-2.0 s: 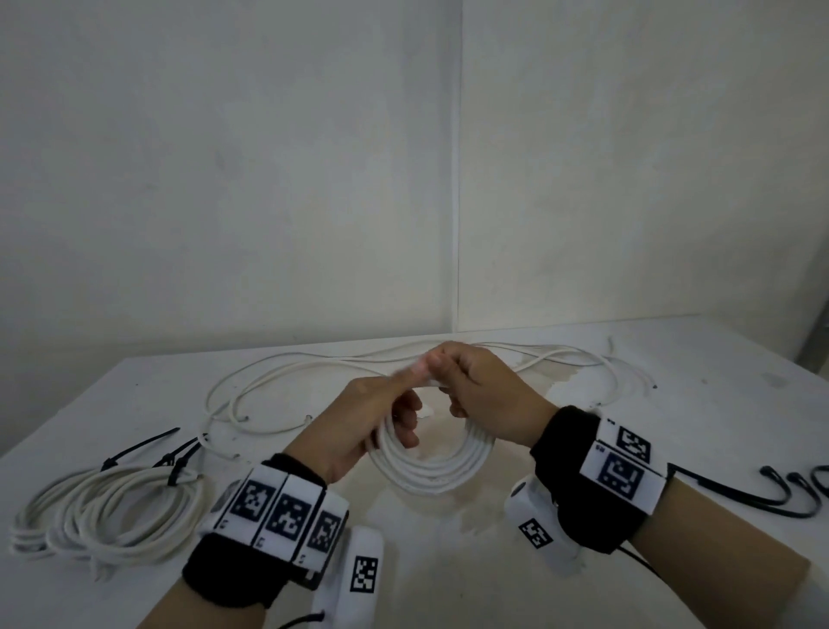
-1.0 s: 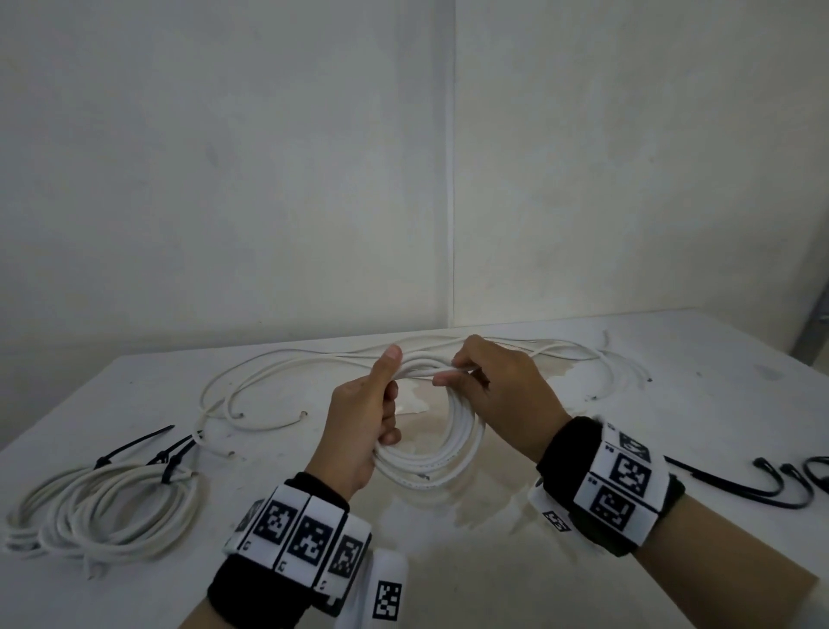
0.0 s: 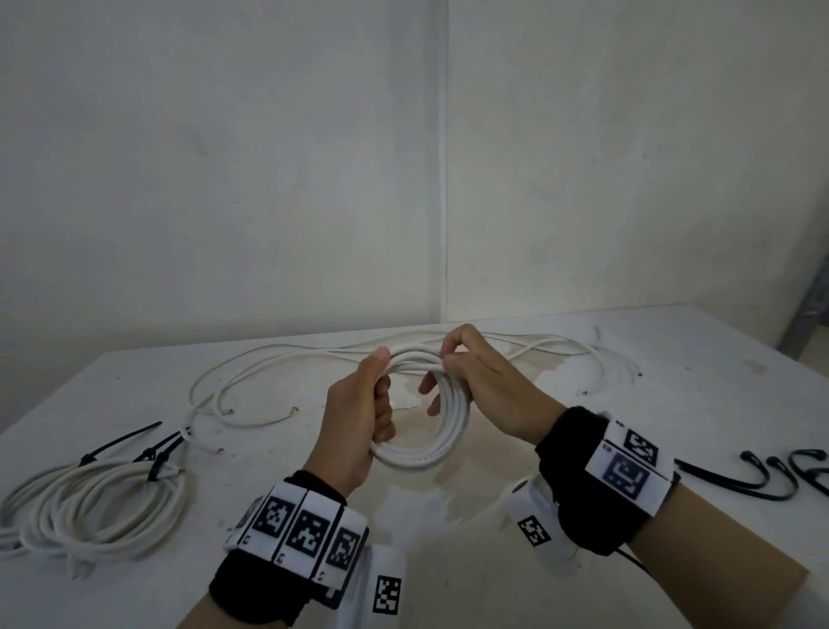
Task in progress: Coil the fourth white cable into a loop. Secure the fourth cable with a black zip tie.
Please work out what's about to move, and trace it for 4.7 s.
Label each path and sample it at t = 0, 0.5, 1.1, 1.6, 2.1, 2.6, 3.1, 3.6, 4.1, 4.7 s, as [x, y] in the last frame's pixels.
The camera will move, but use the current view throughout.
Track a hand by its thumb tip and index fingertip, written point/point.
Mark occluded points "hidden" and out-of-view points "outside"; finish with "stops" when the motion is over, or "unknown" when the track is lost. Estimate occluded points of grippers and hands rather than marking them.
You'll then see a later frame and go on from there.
white cable: [421, 455] [420, 460] [457, 460] [490, 470] [540, 470] [576, 480] [592, 475] [593, 476] [548, 467] [475, 459]
black zip tie: [769, 497] [769, 497] [769, 497] [769, 497] [769, 497] [769, 497] [769, 497] [769, 499] [677, 398] [488, 396]
left hand: [386, 351]/[379, 389] [380, 364]/[405, 408] [432, 348]/[418, 394] [480, 347]/[475, 396] [546, 377]/[546, 393] [578, 388]/[579, 400] [581, 385]/[574, 407] [576, 386]/[562, 403] [526, 382]/[519, 400] [460, 379]/[460, 389]
right hand: [438, 351]/[439, 357] [418, 359]/[423, 374] [477, 341]/[464, 386] [497, 347]/[490, 386] [561, 346]/[541, 389] [609, 364]/[580, 372] [771, 428]/[773, 435] [771, 488]/[801, 478] [659, 380]/[645, 380] [496, 403]/[514, 398]

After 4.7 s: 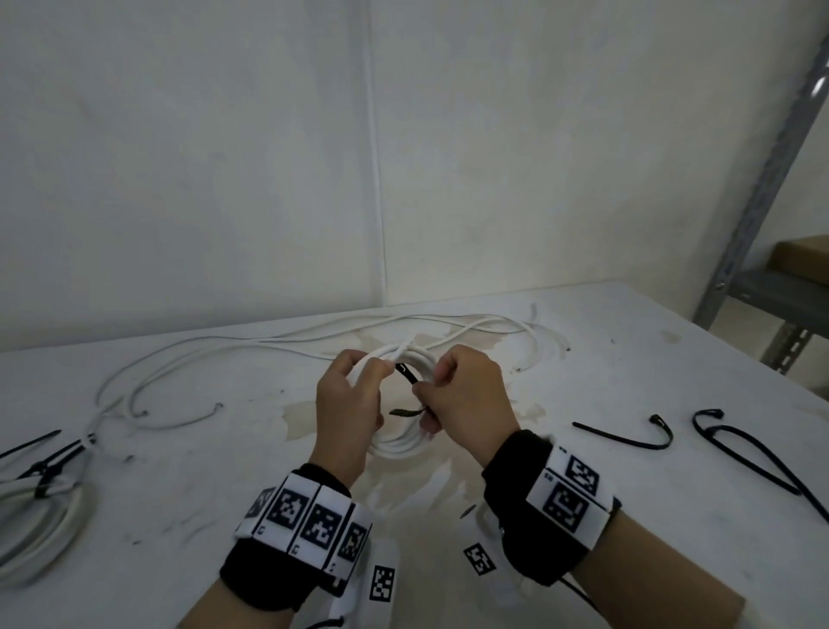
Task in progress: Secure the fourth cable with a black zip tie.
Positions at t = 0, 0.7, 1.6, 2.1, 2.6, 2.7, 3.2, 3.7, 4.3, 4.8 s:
white cable: [399, 445] [409, 446] [419, 455] [417, 456] [413, 451] [413, 451] [409, 451] [400, 444] [408, 452] [415, 462]
black zip tie: [411, 380] [407, 384] [420, 372] [416, 375] [412, 379] [411, 378] [403, 368] [393, 357] [400, 371] [422, 361]
left hand: [384, 364]/[382, 375] [394, 358]/[403, 345] [403, 363]/[417, 348] [396, 361]/[412, 360] [385, 343]/[403, 367] [383, 342]/[400, 368] [385, 345]/[399, 373] [382, 341]/[400, 357] [393, 344]/[407, 362] [415, 353]/[425, 368]
right hand: [421, 386]/[437, 381] [419, 399]/[399, 380] [420, 361]/[432, 390] [418, 365]/[430, 394] [413, 368]/[427, 396] [412, 364]/[427, 394] [405, 361]/[421, 393] [395, 368]/[402, 383] [425, 327]/[427, 347] [425, 313]/[420, 329]

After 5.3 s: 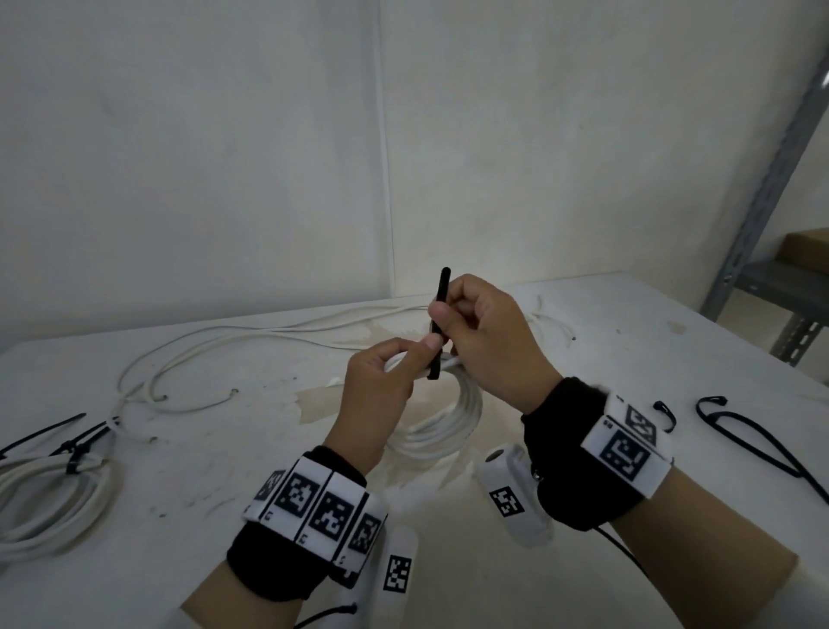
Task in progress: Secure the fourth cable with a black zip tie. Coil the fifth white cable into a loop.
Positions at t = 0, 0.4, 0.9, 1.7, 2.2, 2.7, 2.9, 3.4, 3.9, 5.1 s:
white cable: [434, 442] [428, 443] [404, 438] [366, 442] [343, 449] [339, 439] [335, 437] [267, 461] [147, 522] [73, 498]
black zip tie: [438, 331] [439, 326] [400, 331] [330, 326] [312, 329] [310, 322] [314, 318] [238, 351] [117, 427] [117, 433]
left hand: [432, 331]/[441, 357] [432, 338]/[435, 364] [394, 324]/[397, 351] [308, 324]/[315, 362] [252, 333]/[280, 381] [255, 327]/[274, 375] [255, 355]/[276, 375] [170, 377]/[177, 416] [46, 438]/[43, 485] [102, 298]/[89, 319]
right hand: [431, 301]/[438, 315] [432, 291]/[448, 310] [404, 301]/[393, 320] [351, 325]/[323, 332] [338, 328]/[318, 359] [338, 313]/[333, 351] [341, 310]/[330, 351] [246, 358]/[236, 392] [244, 350]/[244, 367] [311, 325]/[327, 317]

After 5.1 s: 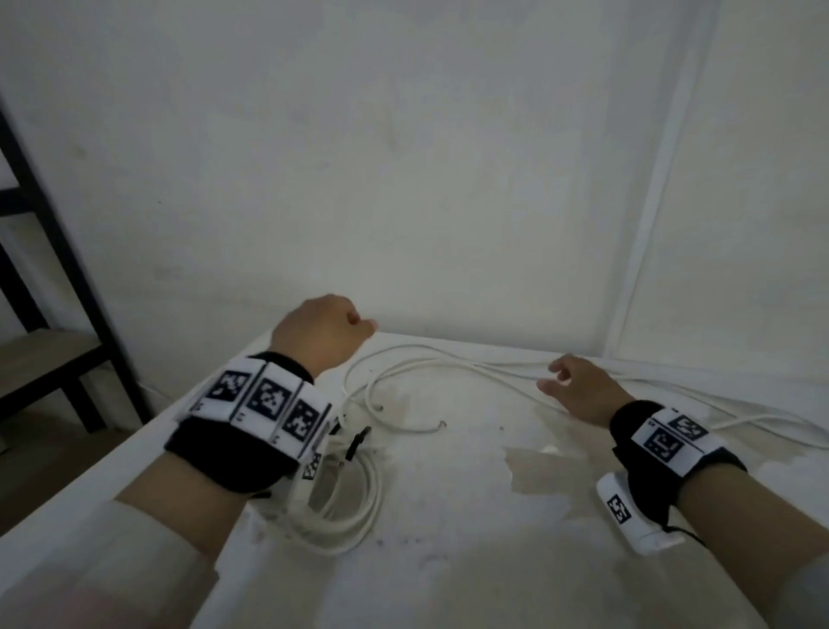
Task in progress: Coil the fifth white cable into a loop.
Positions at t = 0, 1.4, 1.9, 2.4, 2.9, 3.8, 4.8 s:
white cable: [525, 386] [605, 298] [623, 297] [617, 390] [681, 456] outside outside
left hand: [378, 317]/[361, 332] [490, 340]/[488, 346] [466, 308]/[471, 329] [522, 308]/[538, 321] [594, 396]/[615, 433] [706, 424]/[712, 482] [654, 394]/[665, 429]
right hand: [537, 378]/[549, 370] [702, 291]/[688, 306] [770, 346]/[749, 349] [680, 403]/[660, 423] [656, 387]/[647, 404] [721, 407]/[703, 422] [687, 390]/[673, 425]

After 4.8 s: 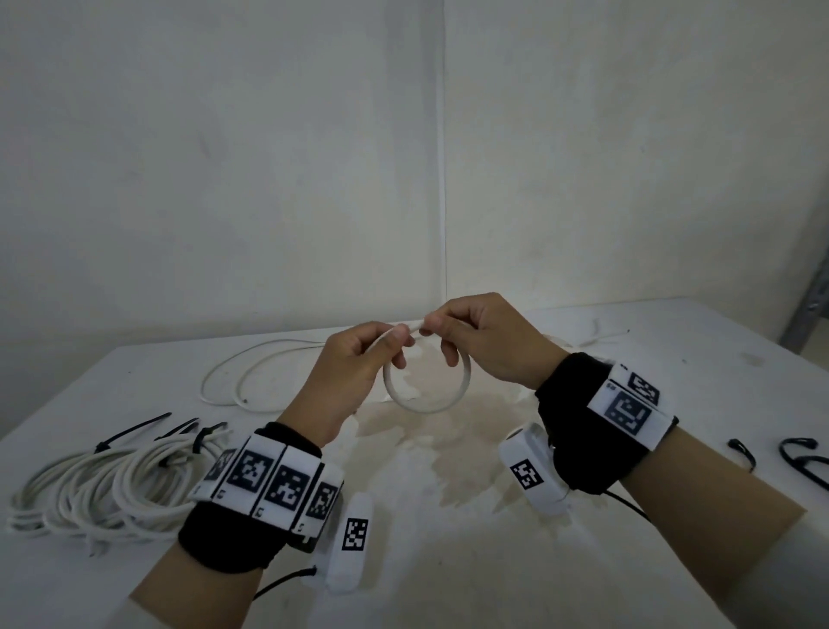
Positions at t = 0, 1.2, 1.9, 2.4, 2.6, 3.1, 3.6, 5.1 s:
white cable: [427, 410] [428, 416] [420, 412] [423, 418] [420, 425] [420, 406] [397, 346] [400, 394]
left hand: [402, 320]/[414, 344] [423, 359]/[413, 351] [397, 347]/[386, 356] [396, 340]/[389, 384] [385, 350]/[402, 390] [378, 341]/[396, 366] [330, 323]/[343, 345] [382, 344]/[387, 369]
right hand: [424, 314]/[422, 340] [429, 318]/[431, 341] [427, 326]/[434, 351] [431, 331]/[438, 353] [429, 332]/[434, 353] [428, 317]/[433, 339] [458, 321]/[456, 320] [378, 332]/[398, 330]

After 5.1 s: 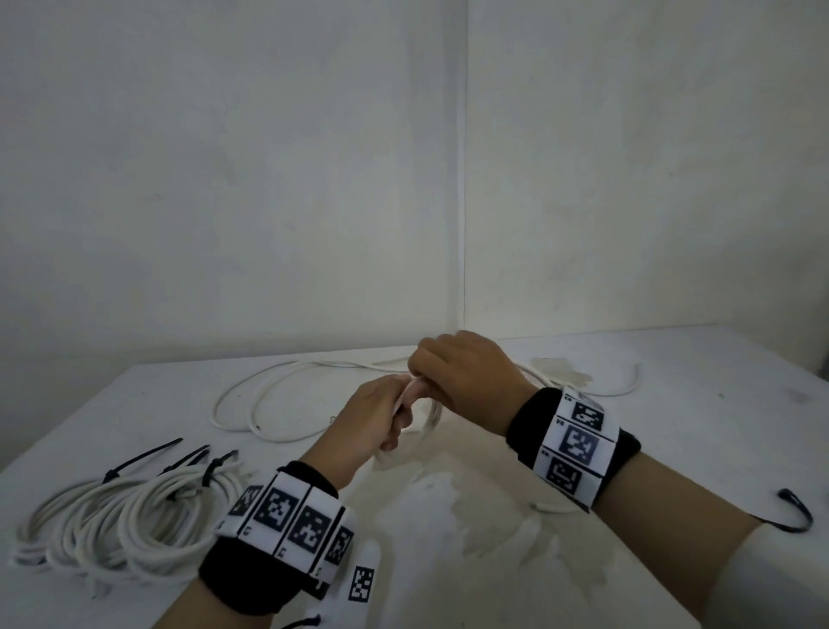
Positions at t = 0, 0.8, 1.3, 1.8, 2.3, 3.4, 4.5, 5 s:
white cable: [421, 434] [382, 335] [355, 335] [421, 361] [437, 463] [455, 469] [454, 456] [442, 451]
left hand: [402, 378]/[408, 407] [309, 309]/[314, 337] [298, 304]/[310, 330] [397, 349]/[409, 386] [431, 369]/[432, 413] [438, 363]/[429, 411] [421, 349]/[408, 395] [415, 347]/[403, 392]
right hand: [400, 368]/[420, 365] [472, 346]/[456, 331] [470, 468]/[457, 449] [395, 435]/[407, 439] [424, 392]/[438, 389] [466, 334]/[468, 346] [468, 342]/[455, 362] [444, 380]/[440, 395]

